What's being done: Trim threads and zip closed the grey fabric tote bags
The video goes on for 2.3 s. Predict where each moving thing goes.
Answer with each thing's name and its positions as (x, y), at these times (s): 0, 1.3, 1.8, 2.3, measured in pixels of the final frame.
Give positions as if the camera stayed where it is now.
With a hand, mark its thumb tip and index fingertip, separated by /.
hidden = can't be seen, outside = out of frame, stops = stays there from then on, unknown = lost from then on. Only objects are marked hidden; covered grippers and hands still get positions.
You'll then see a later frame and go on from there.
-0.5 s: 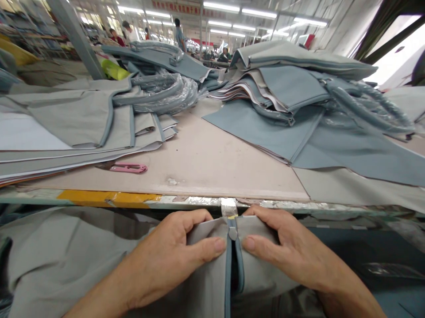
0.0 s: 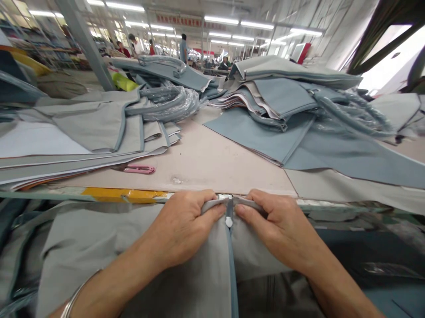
grey zippered tote bag: (196, 269) (227, 205) (223, 204) (223, 210)
left hand: (225, 205)/(220, 221) (248, 76)/(226, 67) (237, 58)/(225, 67) outside/(199, 290)
right hand: (238, 208)/(254, 224) (253, 55)/(274, 71) (252, 85)/(260, 80) (257, 69)/(267, 69)

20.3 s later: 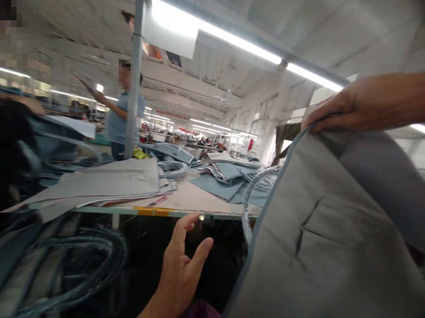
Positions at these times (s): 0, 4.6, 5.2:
grey bag panel with zip pocket and blue zipper edge: hidden (119, 300) (110, 301)
left hand: (207, 239)/(199, 220) (225, 302)/(211, 303) (160, 237)/(152, 236)

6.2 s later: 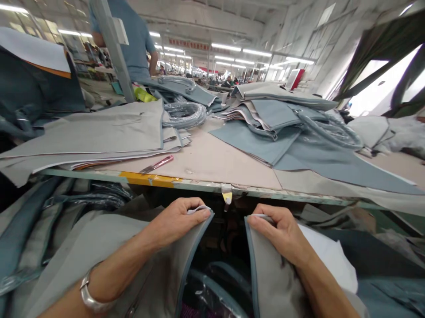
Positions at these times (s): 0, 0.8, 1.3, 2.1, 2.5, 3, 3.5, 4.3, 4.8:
grey bag panel with flap pocket and blue zipper edge: (282, 278) (260, 246) (256, 241) (252, 237) (251, 235) (250, 233) (247, 228) (245, 228) (251, 232)
grey bag panel with zip pocket and blue zipper edge: (143, 278) (162, 233) (168, 233) (178, 231) (179, 229) (182, 229) (180, 218) stops
left hand: (213, 212)/(204, 223) (223, 204)/(214, 216) (223, 204)/(212, 214) (225, 203)/(219, 213) (226, 201)/(218, 212) (225, 201)/(219, 213) (226, 198)/(221, 210) (225, 200)/(221, 210) (226, 195)/(224, 202)
right hand: (248, 215)/(259, 230) (235, 205)/(244, 218) (233, 205)/(242, 217) (230, 201)/(240, 213) (229, 199)/(238, 212) (230, 198)/(237, 211) (231, 197)/(236, 208) (231, 202)/(232, 209) (231, 197)/(236, 208)

